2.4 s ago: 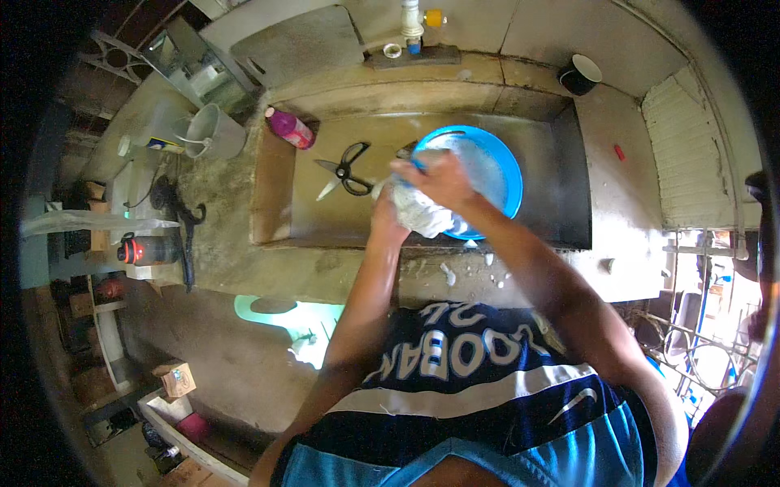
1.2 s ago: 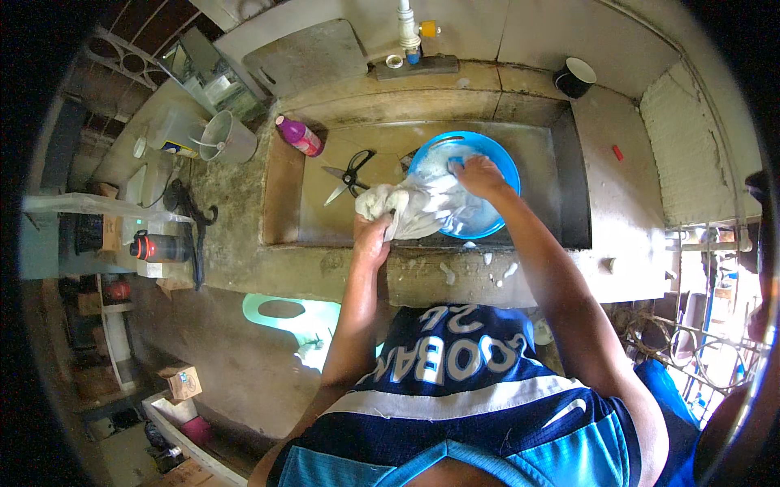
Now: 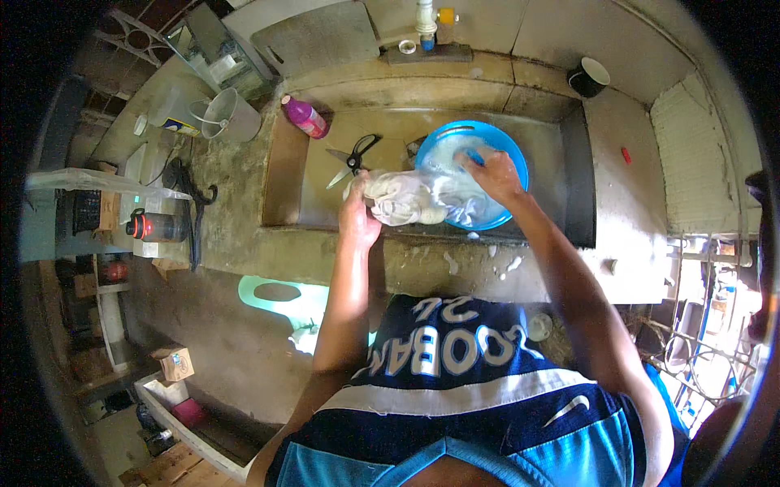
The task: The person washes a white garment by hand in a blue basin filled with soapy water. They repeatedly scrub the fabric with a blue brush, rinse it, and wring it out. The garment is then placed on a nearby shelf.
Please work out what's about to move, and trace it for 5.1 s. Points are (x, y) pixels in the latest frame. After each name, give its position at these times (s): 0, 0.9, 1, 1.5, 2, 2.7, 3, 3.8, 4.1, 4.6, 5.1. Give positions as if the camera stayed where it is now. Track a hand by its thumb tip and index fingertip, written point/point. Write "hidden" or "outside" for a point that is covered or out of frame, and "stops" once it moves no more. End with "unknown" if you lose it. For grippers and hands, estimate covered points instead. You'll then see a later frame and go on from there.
white garment: (414, 197) (419, 197) (420, 198) (430, 170) (467, 128) (435, 152) (406, 138) (481, 88) (431, 121) (395, 201) (390, 208)
blue scrub brush: (472, 157) (458, 185) (468, 187) (466, 147) (498, 56) (540, 73) (496, 108) (527, 126) (540, 138) (462, 180) (420, 174)
left hand: (361, 170)/(376, 166) (372, 181)/(383, 178) (372, 184)/(383, 180) (415, 148)/(420, 134) (466, 158)/(471, 158) (429, 92)/(444, 107) (411, 78)/(425, 82) (479, 61)/(475, 59) (443, 95)/(438, 87) (370, 179)/(381, 172) (375, 173)/(378, 172)
right hand: (453, 168)/(464, 147) (435, 199)/(443, 181) (445, 193)/(454, 179) (451, 171)/(458, 150) (495, 102)/(498, 62) (520, 89)/(531, 82) (485, 114)/(500, 114) (496, 134)/(523, 118) (526, 140)/(537, 141) (436, 185)/(453, 181) (421, 195)/(435, 198)

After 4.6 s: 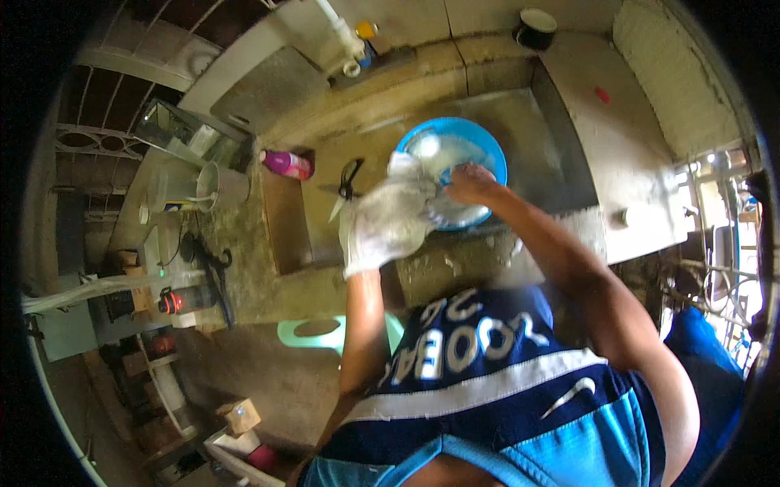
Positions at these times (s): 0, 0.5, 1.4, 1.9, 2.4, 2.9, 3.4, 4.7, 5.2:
white garment: (390, 219) (386, 228) (397, 132) (456, 141) (450, 181) (442, 205) (431, 195) (480, 145) (466, 168)
blue scrub brush: (447, 178) (404, 186) (484, 123) (497, 65) (490, 118) (403, 185) (434, 152) (488, 58) (503, 90)
left hand: (359, 206)/(369, 196) (361, 200)/(365, 198) (416, 126)/(424, 109) (464, 115)/(452, 106) (403, 220)/(390, 218) (404, 220)/(400, 226) (396, 176)/(392, 186) (465, 171)/(452, 161) (437, 129)/(438, 121)
right hand: (423, 192)/(439, 182) (411, 206)/(427, 203) (477, 137)/(481, 117) (508, 91)/(511, 65) (471, 135)/(495, 112) (412, 189)/(405, 177) (427, 163)/(435, 144) (502, 88)/(496, 66) (479, 131)/(503, 90)

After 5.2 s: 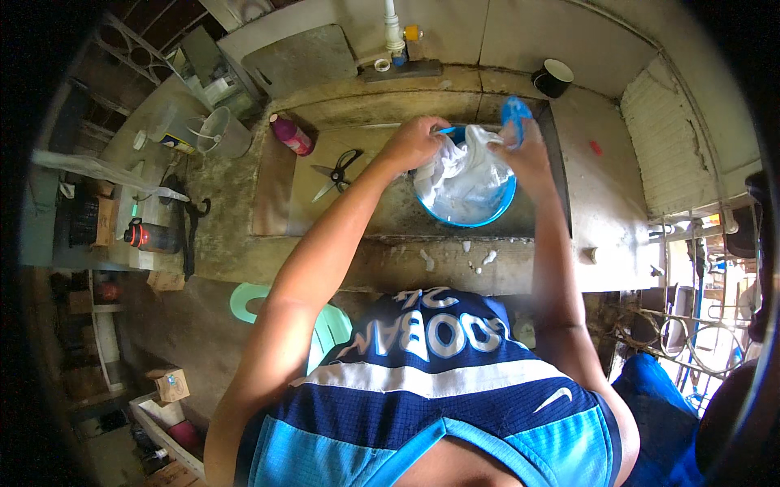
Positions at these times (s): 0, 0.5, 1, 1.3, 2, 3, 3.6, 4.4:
white garment: (463, 177) (458, 167) (453, 153) (438, 155) (457, 175) (484, 132) (408, 195) (381, 191)
blue scrub brush: (516, 118) (489, 129) (500, 134) (508, 135) (545, 164) (656, 54) (512, 131) (422, 150)
left hand: (447, 135)/(450, 130) (444, 130)/(443, 134) (398, 103)/(388, 108) (369, 108)/(379, 121) (350, 176)/(351, 169) (331, 200)/(336, 202) (281, 205)/(293, 209) (298, 160)/(315, 162)
right hand: (485, 145)/(515, 119) (482, 147)/(488, 140) (495, 149)/(507, 132) (505, 154)/(512, 141) (547, 175)/(547, 157) (634, 54)/(646, 60) (499, 130)/(509, 128) (417, 163)/(436, 155)

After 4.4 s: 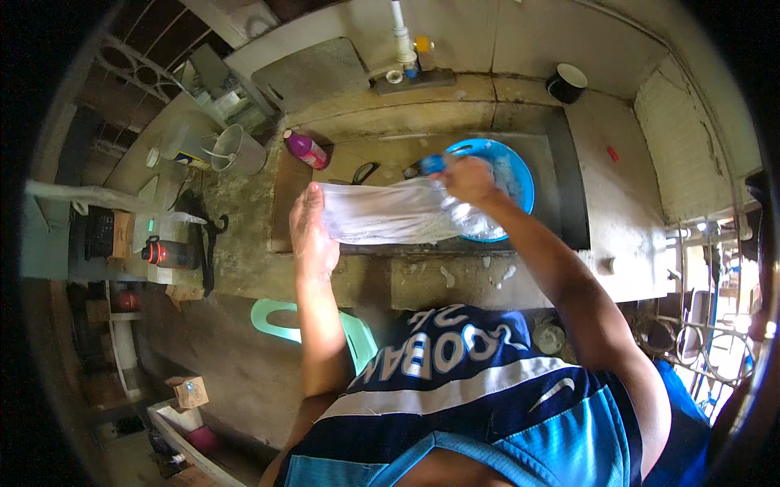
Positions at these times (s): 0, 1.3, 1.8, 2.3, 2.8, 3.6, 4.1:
white garment: (396, 213) (433, 215) (452, 199) (489, 183) (488, 178) (484, 183) (481, 178)
blue scrub brush: (434, 164) (461, 155) (518, 150) (410, 212) (429, 193) (400, 205) (429, 197)
left hand: (311, 186)/(328, 187) (358, 250)/(373, 235) (365, 223)/(377, 214) (377, 221)/(377, 228) (358, 216)/(368, 216) (367, 209)/(376, 210) (365, 213)/(367, 212)
right hand: (430, 178)/(448, 169) (468, 194)/(467, 155) (520, 170)/(518, 149) (418, 216)/(426, 194) (429, 203)/(438, 185) (404, 214)/(417, 197) (429, 206)/(446, 191)

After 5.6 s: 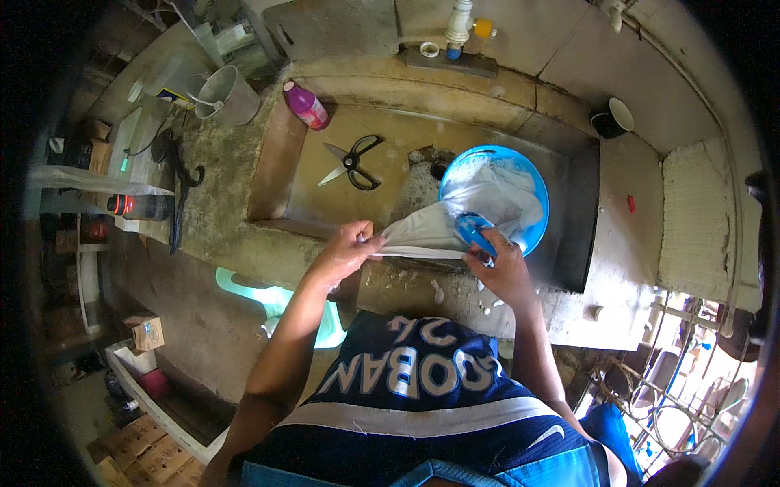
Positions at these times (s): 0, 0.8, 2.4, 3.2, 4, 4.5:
white garment: (451, 219) (459, 213) (418, 224) (446, 234) (465, 232) (456, 183)
blue scrub brush: (477, 233) (536, 164) (415, 194) (443, 186) (503, 212) (487, 212)
left hand: (380, 243)/(363, 243) (389, 221)/(400, 216) (357, 184)/(366, 187) (408, 231)/(405, 233) (433, 201)/(443, 199) (430, 130)/(447, 140)
right hand: (474, 249)/(481, 234) (516, 176)/(526, 171) (409, 208)/(423, 189) (433, 197)/(449, 188) (485, 240)/(508, 212) (473, 245)/(494, 221)

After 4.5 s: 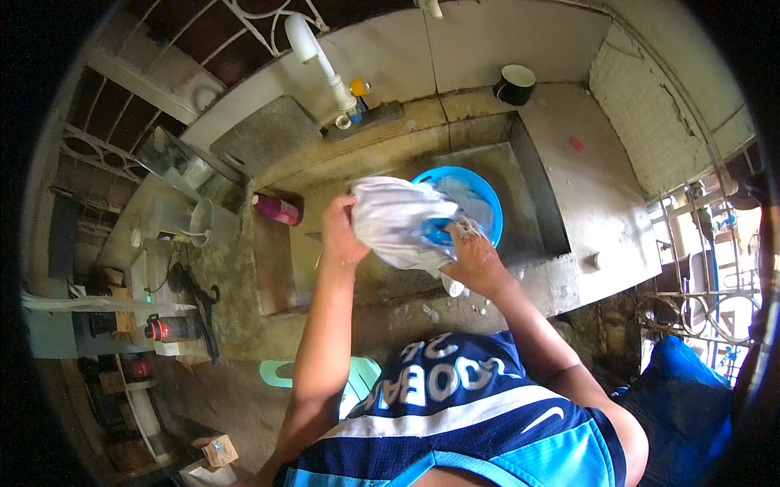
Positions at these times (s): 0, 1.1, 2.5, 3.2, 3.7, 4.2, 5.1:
white garment: (400, 222) (415, 254) (431, 267) (452, 244) (449, 214) (414, 244) (400, 256)
blue scrub brush: (440, 231) (432, 178) (403, 223) (406, 214) (475, 118) (441, 162) (413, 204)
left hand: (358, 193)/(376, 192) (355, 266)/(364, 261) (404, 274)/(390, 263) (388, 263)/(386, 266) (424, 154)/(446, 161) (366, 254)/(373, 255) (367, 251)/(379, 250)
right hand: (441, 264)/(449, 236) (422, 198)/(431, 184) (403, 230)/(411, 219) (408, 244)/(402, 211) (471, 145)/(473, 134) (424, 180)/(437, 171) (417, 224)/(417, 207)

